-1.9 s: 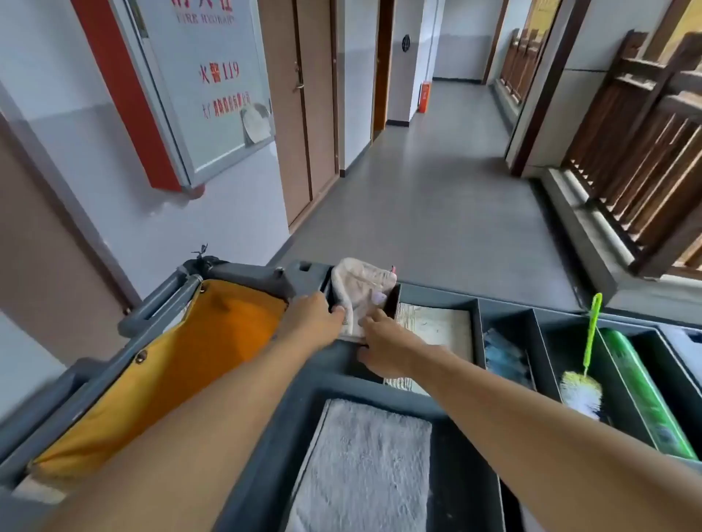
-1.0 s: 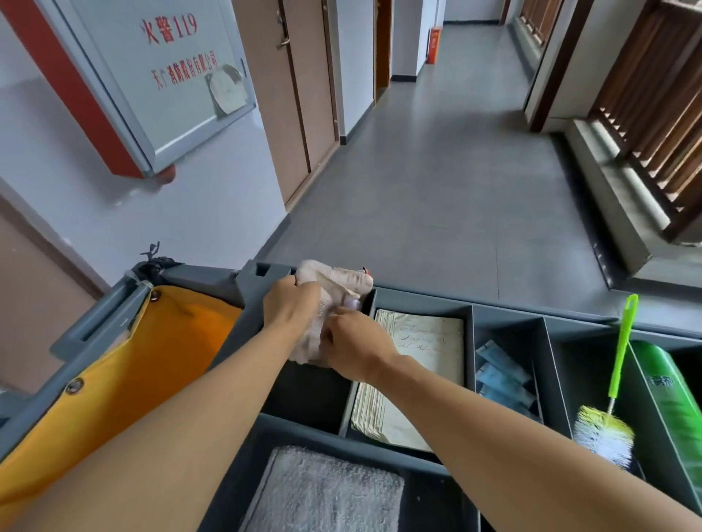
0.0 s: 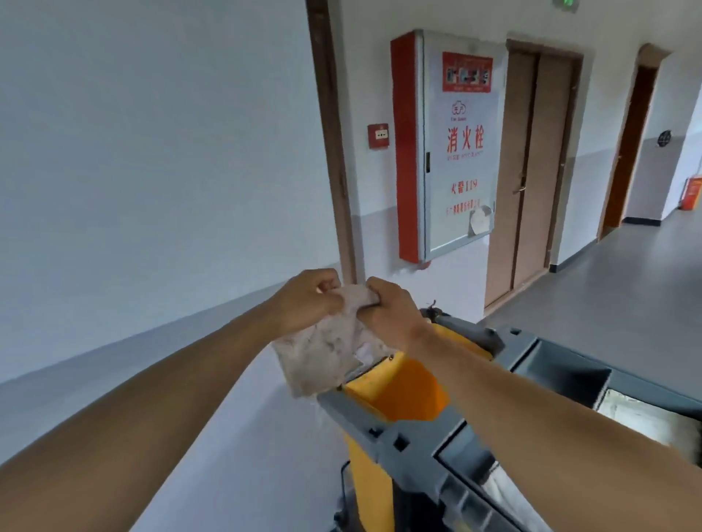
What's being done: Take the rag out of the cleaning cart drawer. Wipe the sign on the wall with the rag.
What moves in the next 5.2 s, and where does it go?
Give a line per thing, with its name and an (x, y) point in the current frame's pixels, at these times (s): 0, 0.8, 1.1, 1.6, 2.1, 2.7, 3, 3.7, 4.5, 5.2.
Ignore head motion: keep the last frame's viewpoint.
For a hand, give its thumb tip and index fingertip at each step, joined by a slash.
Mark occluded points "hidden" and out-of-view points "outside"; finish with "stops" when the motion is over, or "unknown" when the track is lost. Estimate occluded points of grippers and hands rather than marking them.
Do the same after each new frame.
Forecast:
stained beige rag: (327, 346) outside outside outside outside outside outside outside outside outside
left hand: (339, 305)/(333, 304) outside outside outside outside outside outside outside outside outside
right hand: (364, 315)/(365, 311) outside outside outside outside outside outside outside outside outside

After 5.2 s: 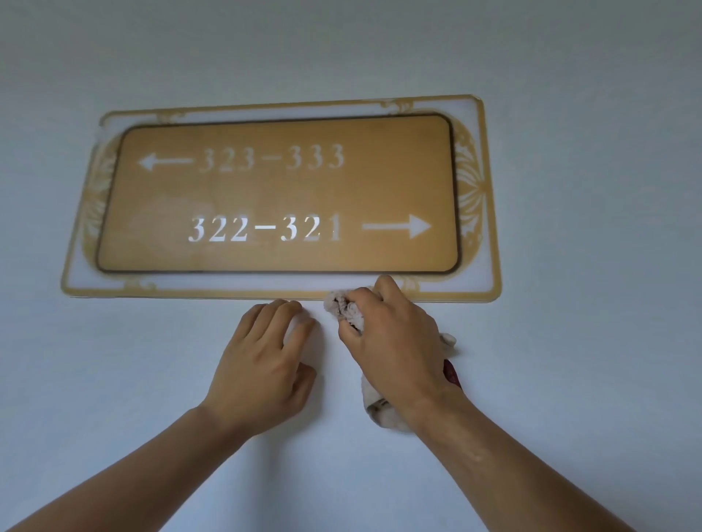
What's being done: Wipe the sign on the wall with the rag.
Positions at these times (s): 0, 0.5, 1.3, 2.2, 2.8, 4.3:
stained beige rag: (375, 389) (206, 378) (46, 334) (108, 151) (157, 137) (511, 141)
left hand: (290, 363)/(299, 327) (113, 364)/(127, 336) outside/(7, 246) (66, 144)/(62, 115) (67, 146)/(64, 114) (432, 173)/(412, 143)
right hand: (348, 321)/(358, 311) (186, 304)/(192, 298) (29, 263)/(47, 255) (83, 107)/(89, 108) (120, 100)/(140, 94) (489, 113)/(509, 110)

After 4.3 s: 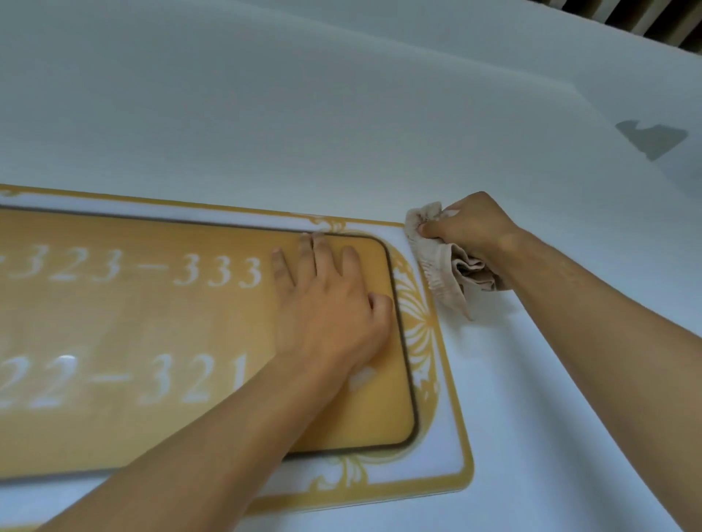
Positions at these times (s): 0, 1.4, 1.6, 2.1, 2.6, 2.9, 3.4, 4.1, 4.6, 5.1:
stained beige rag: (444, 263) outside outside outside (516, 462) (430, 356) (387, 395) (433, 392) (419, 374) (389, 268)
left hand: (372, 290)/(344, 254) (472, 436)/outside (406, 527)/outside (259, 447)/(297, 455) (410, 326)/(404, 355) (381, 250)/(362, 266) (341, 313)/(324, 312) (292, 327)/(303, 310) (290, 288)/(287, 279) (267, 265)/(266, 239)
right hand: (420, 234)/(441, 234) outside/(456, 515) outside/(388, 519) (567, 449)/(536, 451) (564, 339)/(561, 353) (495, 292)/(498, 294) (446, 349)/(421, 335) (334, 385)/(371, 313) (326, 358)/(359, 290) (313, 251)/(348, 206)

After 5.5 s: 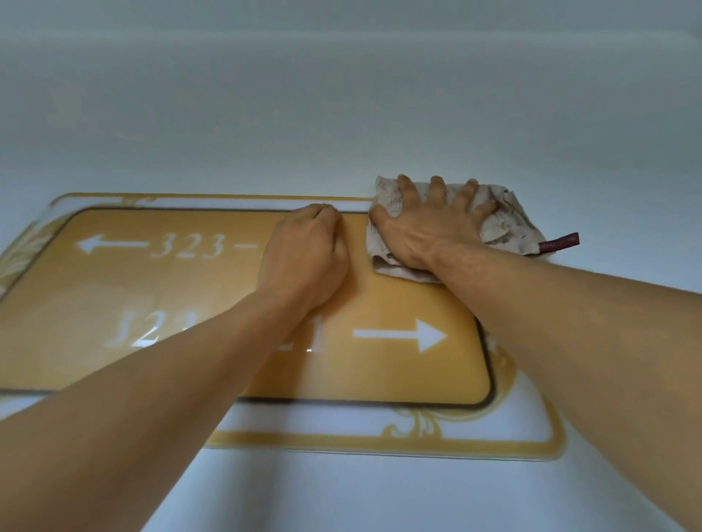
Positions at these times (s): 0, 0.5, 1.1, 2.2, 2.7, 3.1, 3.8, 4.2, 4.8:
stained beige rag: (450, 222) (443, 231) (416, 282) (360, 388) (342, 351) (307, 245) (306, 202) (291, 228) (230, 367)
left hand: (331, 234)/(332, 231) (302, 232)/(301, 224) (298, 270)/(293, 238) (147, 269)/(148, 247) (161, 265)/(152, 259) (159, 265)/(154, 257) (156, 266)/(154, 263) (153, 278)/(154, 244) (136, 308)/(137, 260)
right hand: (375, 204)/(409, 172) (368, 222)/(389, 180) (335, 274)/(353, 222) (268, 388)/(282, 317) (256, 353)/(262, 288) (234, 241)/(248, 201) (232, 188)/(254, 159) (222, 212)/(241, 178) (119, 375)/(148, 299)

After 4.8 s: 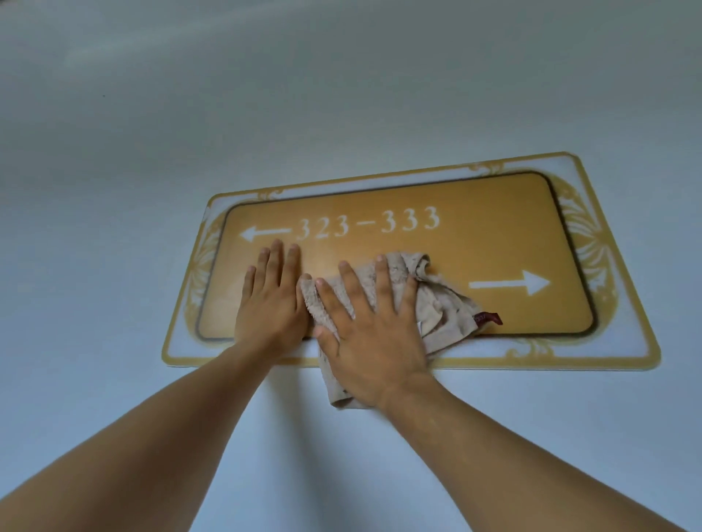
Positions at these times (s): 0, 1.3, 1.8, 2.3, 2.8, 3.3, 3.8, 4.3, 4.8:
stained beige rag: (384, 316) (331, 225) (321, 187) (316, 206) (291, 284) (272, 329) (260, 258) (251, 203) (240, 222)
left hand: (302, 279)/(291, 244) (244, 230)/(246, 207) (233, 210)/(245, 191) (225, 212)/(220, 209) (209, 270)/(204, 239) (171, 280)/(174, 257) (151, 272)/(153, 245) (153, 276)/(156, 250) (150, 279)/(152, 252)
right hand: (316, 325)/(319, 273) (275, 221)/(282, 188) (266, 183)/(279, 154) (266, 204)/(271, 174) (239, 286)/(243, 247) (218, 343)/(220, 299) (203, 260)/(211, 225) (193, 201)/(207, 172) (187, 224)/(191, 192)

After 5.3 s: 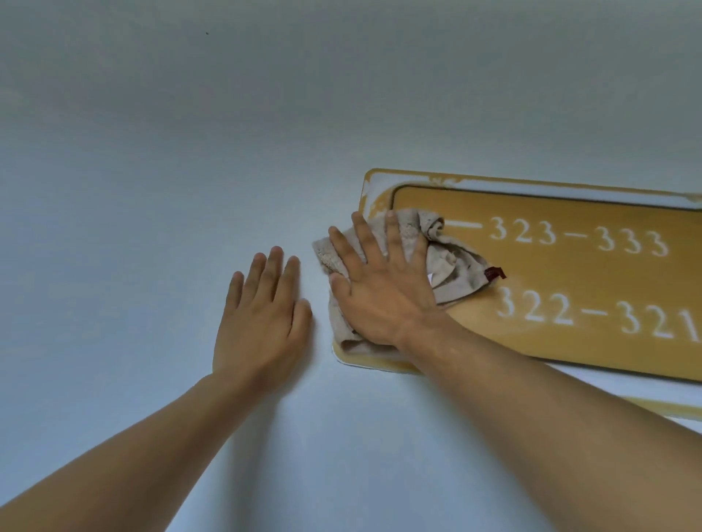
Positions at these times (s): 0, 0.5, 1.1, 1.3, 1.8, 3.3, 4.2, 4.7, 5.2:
stained beige rag: (395, 272) (403, 333) (533, 369) (619, 380) outside outside outside outside outside
left hand: (299, 299)/(291, 254) (285, 339)/(275, 286) (451, 361)/(429, 300) (534, 357)/(485, 309) outside/(677, 372) outside outside outside outside
right hand: (334, 270)/(336, 222) (350, 342)/(339, 288) (473, 388)/(452, 325) (563, 387)/(537, 322) outside outside unknown

